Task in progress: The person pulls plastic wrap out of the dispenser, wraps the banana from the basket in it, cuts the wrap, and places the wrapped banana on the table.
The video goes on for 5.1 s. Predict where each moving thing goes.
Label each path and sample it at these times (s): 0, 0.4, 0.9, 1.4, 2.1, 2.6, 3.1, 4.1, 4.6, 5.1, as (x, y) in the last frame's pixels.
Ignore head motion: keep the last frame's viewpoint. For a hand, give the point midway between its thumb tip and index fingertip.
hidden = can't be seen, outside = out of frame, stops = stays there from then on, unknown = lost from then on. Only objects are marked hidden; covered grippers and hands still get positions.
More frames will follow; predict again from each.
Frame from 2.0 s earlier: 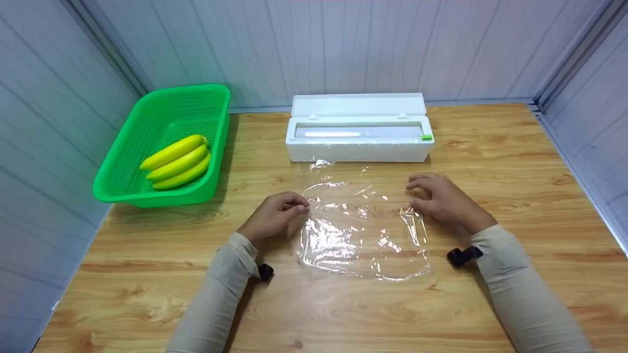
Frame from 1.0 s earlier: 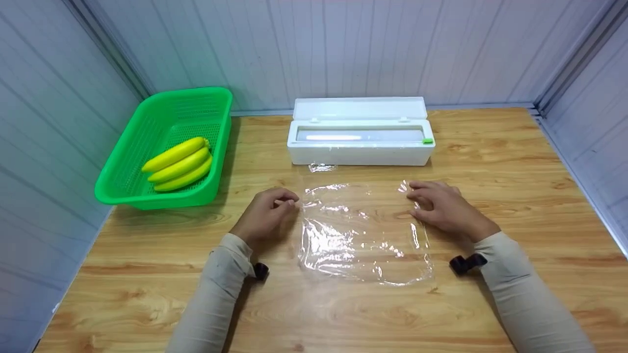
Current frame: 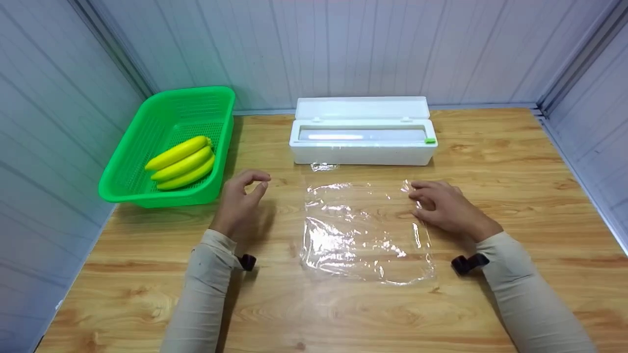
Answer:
left hand: (265, 178) (253, 166) (231, 163) (207, 159) (198, 165) (191, 164) (179, 158) (180, 163) (191, 166) (190, 169)

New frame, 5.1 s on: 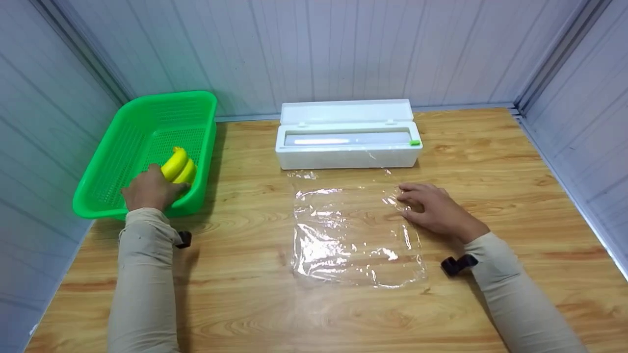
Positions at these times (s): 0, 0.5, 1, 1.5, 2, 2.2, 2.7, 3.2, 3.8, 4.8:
bunch of yellow bananas: (171, 174) (172, 174) (171, 173) (172, 171) (169, 167) (167, 161) (166, 154) (177, 146) (185, 142) (200, 140)
left hand: (173, 179) (173, 178) (172, 179) (170, 177) (164, 169) (161, 165) (162, 158) (172, 151) (179, 146) (194, 142)
right hand: (396, 204) (398, 208) (399, 212) (402, 218) stops

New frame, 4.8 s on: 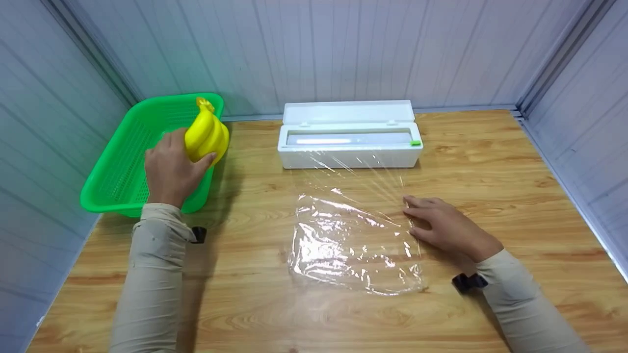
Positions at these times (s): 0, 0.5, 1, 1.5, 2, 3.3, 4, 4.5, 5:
bunch of yellow bananas: (204, 138) (218, 140) (229, 141) (239, 145) (248, 149) (282, 164) (301, 171) (315, 178) (332, 188)
left hand: (198, 140) (210, 142) (222, 143) (232, 147) (241, 151) (273, 164) (293, 170) (307, 180) (324, 188)

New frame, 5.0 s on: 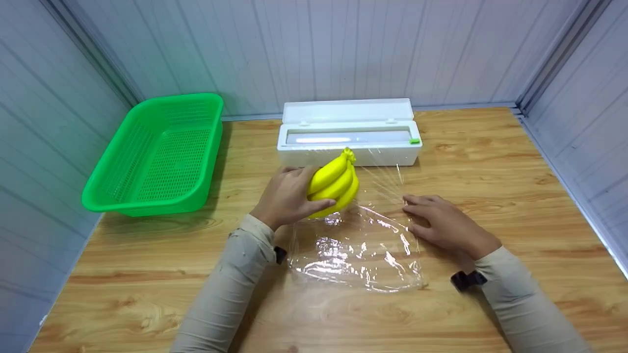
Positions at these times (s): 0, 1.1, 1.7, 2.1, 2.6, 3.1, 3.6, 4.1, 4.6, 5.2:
bunch of yellow bananas: (332, 186) (349, 200) (355, 202) (356, 202) (356, 202) (348, 201) stops
left hand: (324, 187) (348, 199) (356, 200) (357, 200) (357, 200) (343, 192) (327, 199) (320, 220) (317, 253) (318, 285)
right hand: (403, 215) (402, 215) (402, 214) (403, 214) (402, 214) (401, 214) (402, 209) (398, 214) (387, 238) (392, 286)

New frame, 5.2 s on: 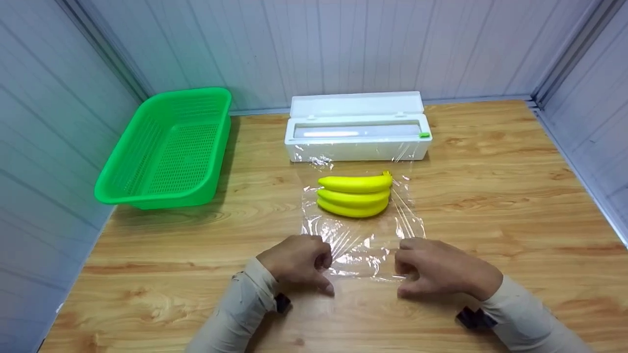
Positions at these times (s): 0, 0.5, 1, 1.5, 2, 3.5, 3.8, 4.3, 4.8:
clear plastic wrap sheet: (360, 224) (360, 223) (361, 223) (361, 222) (360, 220) (357, 209) (356, 202) (356, 196) (356, 192)
left hand: (325, 279) (319, 282) (320, 267) (321, 257) (315, 247) (310, 218) (308, 201) (306, 187) (312, 169)
right hand: (400, 281) (400, 288) (404, 273) (408, 258) (405, 246) (402, 217) (405, 203) (398, 190) (401, 180)

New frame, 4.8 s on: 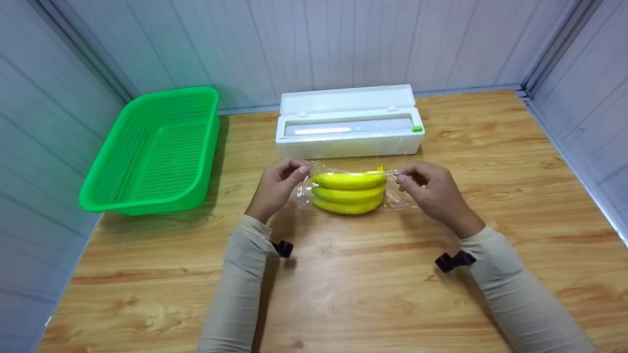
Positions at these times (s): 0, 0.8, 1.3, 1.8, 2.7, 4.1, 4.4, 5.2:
left hand: (305, 168) (300, 162) (302, 170) (306, 163) (320, 168) (315, 169) stops

